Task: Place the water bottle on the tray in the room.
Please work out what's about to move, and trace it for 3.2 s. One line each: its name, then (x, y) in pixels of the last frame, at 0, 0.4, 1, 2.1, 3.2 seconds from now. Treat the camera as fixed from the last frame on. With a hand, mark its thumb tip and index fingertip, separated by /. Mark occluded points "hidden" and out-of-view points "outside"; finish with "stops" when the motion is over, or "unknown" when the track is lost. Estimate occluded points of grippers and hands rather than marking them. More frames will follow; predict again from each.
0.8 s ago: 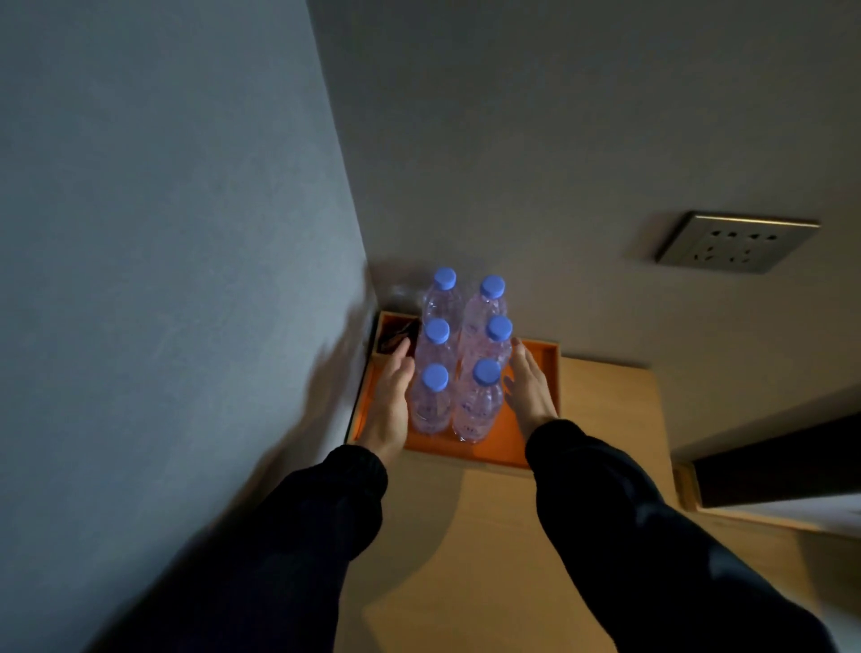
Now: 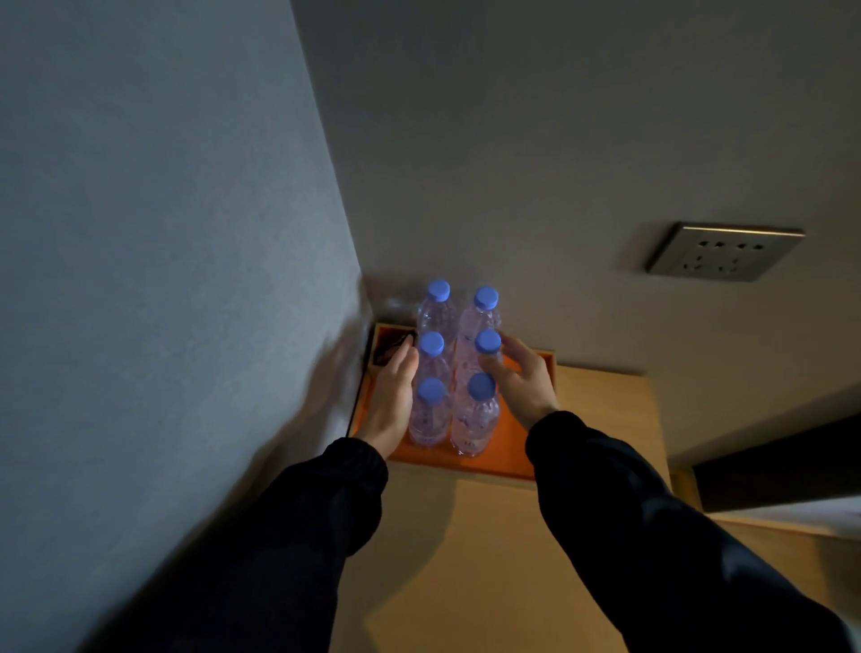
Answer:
left hand: (416, 344)/(416, 332) (424, 346)/(431, 329) (438, 364)/(437, 328) (410, 397)/(419, 385) (409, 399)/(418, 396)
right hand: (482, 354)/(486, 333) (474, 357)/(484, 339) (478, 363)/(490, 338) (458, 434)/(491, 404) (469, 435)/(500, 402)

